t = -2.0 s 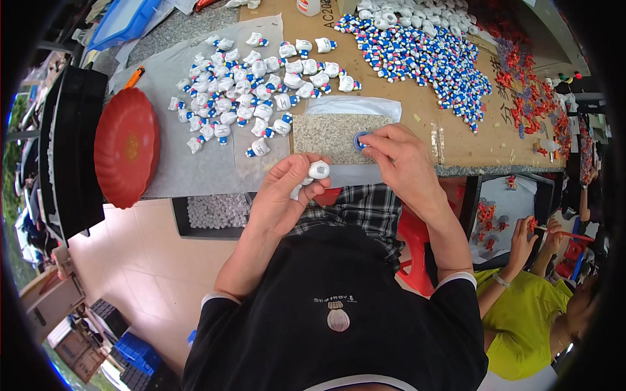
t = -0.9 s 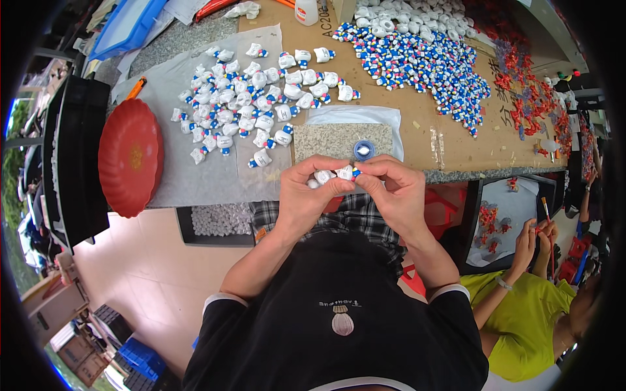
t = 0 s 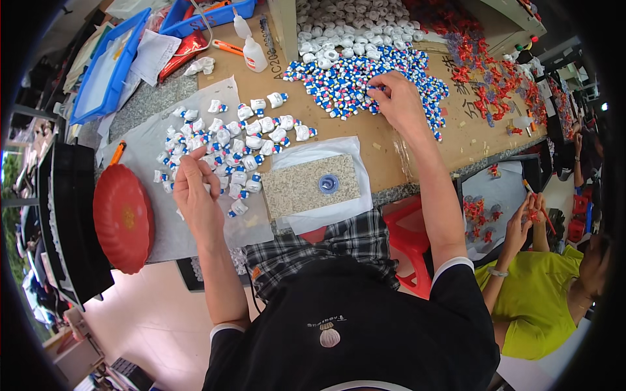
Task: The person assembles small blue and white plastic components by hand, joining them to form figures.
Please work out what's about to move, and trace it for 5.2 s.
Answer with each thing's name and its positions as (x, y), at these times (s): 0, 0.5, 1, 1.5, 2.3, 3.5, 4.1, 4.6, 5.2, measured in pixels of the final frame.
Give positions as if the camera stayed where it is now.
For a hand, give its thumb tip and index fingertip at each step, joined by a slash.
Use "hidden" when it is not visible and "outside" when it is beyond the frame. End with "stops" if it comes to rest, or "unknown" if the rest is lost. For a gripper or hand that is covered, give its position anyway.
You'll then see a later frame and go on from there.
white figure head: (281, 211) (272, 209) (294, 210) (301, 214) (314, 208) hidden hidden hidden hidden
small blue figure body: hidden (374, 123) (363, 149) (329, 185) (326, 206) hidden hidden hidden hidden
white figure head: (278, 231) (272, 237) (286, 237) (280, 231) (294, 226) (301, 221) (297, 216) (314, 213) (210, 159)
small blue figure body: hidden hidden hidden hidden hidden (335, 201) (328, 185) (323, 210) (219, 154)
left hand: (196, 159)/(201, 145) (256, 202)/(282, 191) (285, 209)/(295, 189) (302, 218)/(299, 202) (325, 215)/(315, 201) (320, 209)/(324, 201) (303, 224)/(297, 199) (319, 221)/(312, 201) (223, 163)/(211, 151)
right hand: (373, 91)/(374, 82) (380, 126)/(378, 119) (368, 153)/(364, 140) (335, 190)/(334, 179) (328, 210)/(326, 202) (340, 204)/(334, 191) (335, 188)/(330, 180) (326, 210)/(321, 203) (366, 143)/(373, 133)

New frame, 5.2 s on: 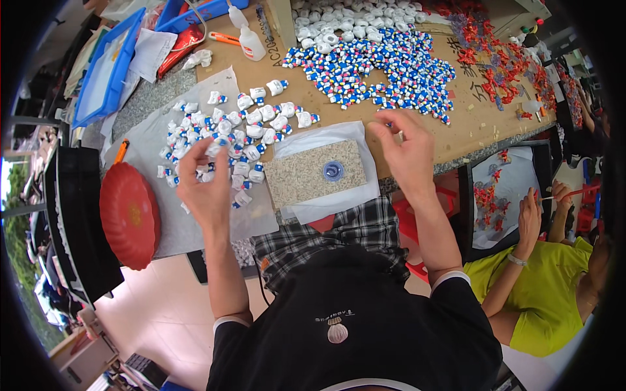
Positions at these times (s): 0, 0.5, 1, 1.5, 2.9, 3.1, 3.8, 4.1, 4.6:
small blue figure body: hidden (390, 125) (391, 126) (404, 127) (330, 182) (333, 178) (345, 166) (336, 171) (343, 184)
white figure head: hidden hidden hidden (326, 10) (313, 182) (312, 196) (308, 200) (307, 197) (324, 194)
white figure head: hidden hidden hidden hidden (275, 187) hidden hidden hidden (303, 209)
white figure head: hidden hidden hidden hidden (273, 203) (279, 210) (296, 233) hidden hidden
left hand: (226, 152)/(213, 141) (338, 42)/(338, 22) (354, 22)/(336, 19) outside/(334, 7) (242, 160)/(272, 168) (293, 185)/(314, 185) (299, 201)/(312, 189) (301, 200)/(311, 186) (324, 202)/(324, 182)
right hand: (374, 127)/(380, 117) (389, 130)/(389, 117) (389, 130)/(391, 120) (398, 130)/(398, 121) (324, 183)/(317, 166) (325, 196)/(313, 181) (354, 171)/(349, 162) (344, 174)/(339, 171) (348, 186)/(344, 177)

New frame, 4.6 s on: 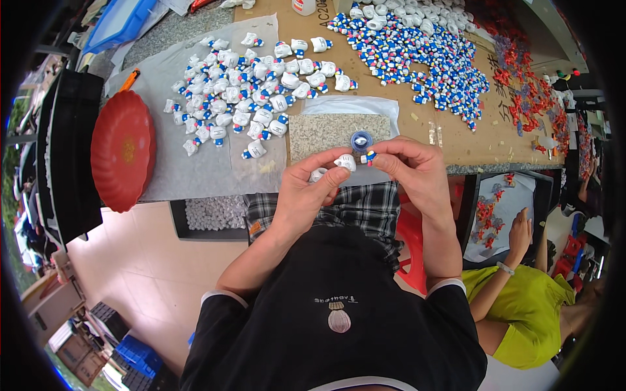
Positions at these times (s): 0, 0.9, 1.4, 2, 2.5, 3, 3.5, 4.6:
small blue figure body: (369, 157) (289, 94) hidden hidden hidden hidden hidden hidden
white figure head: (345, 163) (276, 94) hidden hidden hidden hidden hidden hidden
white figure head: (319, 175) (296, 158) (280, 147) (315, 170) (342, 161) (348, 162) (243, 69) hidden
white figure head: hidden hidden (277, 164) (308, 187) (327, 185) (327, 172) hidden (318, 172)
small blue figure body: hidden hidden (415, 113) (361, 142) (364, 152) (361, 162) (255, 65) hidden
small blue figure body: hidden hidden hidden hidden hidden hidden (417, 85) (359, 142)
left hand: (345, 171)/(347, 151) (282, 102)/(277, 85) (269, 136)/(281, 119) (305, 164)/(320, 149) (337, 164)/(340, 146) (349, 169)/(348, 155) (259, 74)/(249, 65) (302, 172)/(315, 157)
right hand: (374, 160)/(371, 151) (396, 112)/(400, 101) (417, 115)/(417, 106) (368, 146)/(366, 136) (375, 155)/(366, 144) (361, 168)/(356, 155) (415, 91)/(420, 82) (370, 144)/(367, 135)

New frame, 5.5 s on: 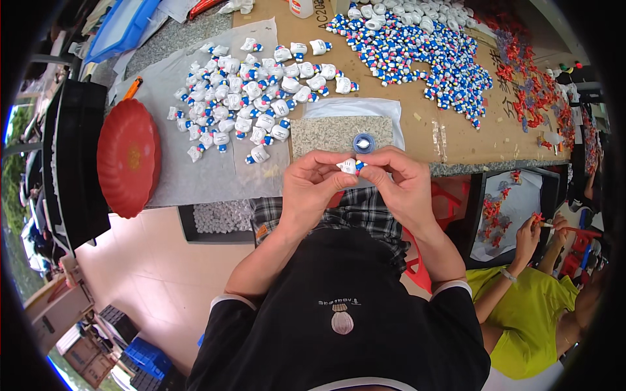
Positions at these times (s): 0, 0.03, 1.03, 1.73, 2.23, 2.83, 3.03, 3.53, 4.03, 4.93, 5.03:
small blue figure body: hidden hidden (424, 94) (414, 93) (418, 93) (430, 110) (408, 142) (378, 172) (366, 144) (363, 172) (365, 174)
handful of white figure heads: hidden hidden hidden hidden outside (327, 151) (347, 191) (353, 201) (337, 201) (329, 183) (329, 183)
white figure head: hidden hidden hidden hidden hidden (339, 129) (361, 172) (345, 183) (350, 184) (350, 173) (352, 175)
left hand: (350, 175)/(346, 153) (351, 176)/(347, 154) (271, 57)/(264, 44) (404, 12)/outside outside (326, 111)/(345, 114) (345, 160)/(362, 158) (364, 175)/(372, 175) (343, 181)/(355, 173) (349, 178)/(351, 163) (350, 178)/(352, 164)
right hand: (364, 169)/(359, 161) (364, 169)/(359, 161) (425, 99)/(430, 92) (413, 98)/(420, 94) (416, 98)/(421, 92) (441, 112)/(430, 102) (414, 148)/(410, 130) (381, 182)/(375, 162) (379, 149)/(374, 134) (365, 177)/(363, 162) (365, 179)/(363, 163)

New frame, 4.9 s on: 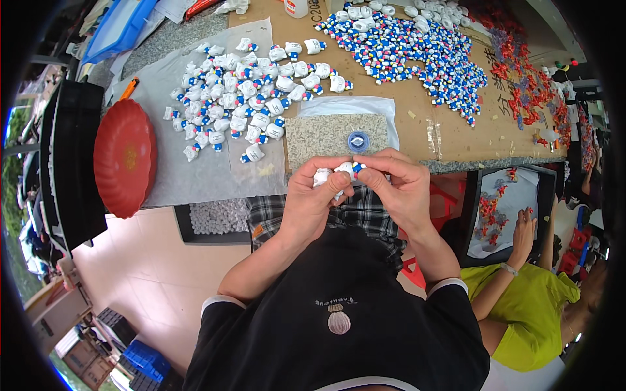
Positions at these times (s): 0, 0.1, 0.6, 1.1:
small blue figure body: (358, 169) (360, 171) (283, 103) hidden
handful of white figure heads: (324, 181) (324, 180) (249, 118) (241, 123)
white figure head: (345, 170) (346, 172) (270, 102) hidden
left hand: (343, 175)/(346, 161) (345, 175)/(346, 161) (277, 108)/(274, 97) (223, 95)/(250, 82)
right hand: (360, 174)/(358, 159) (360, 176)/(358, 160) (391, 101)/(389, 87) (415, 86)/(415, 74)

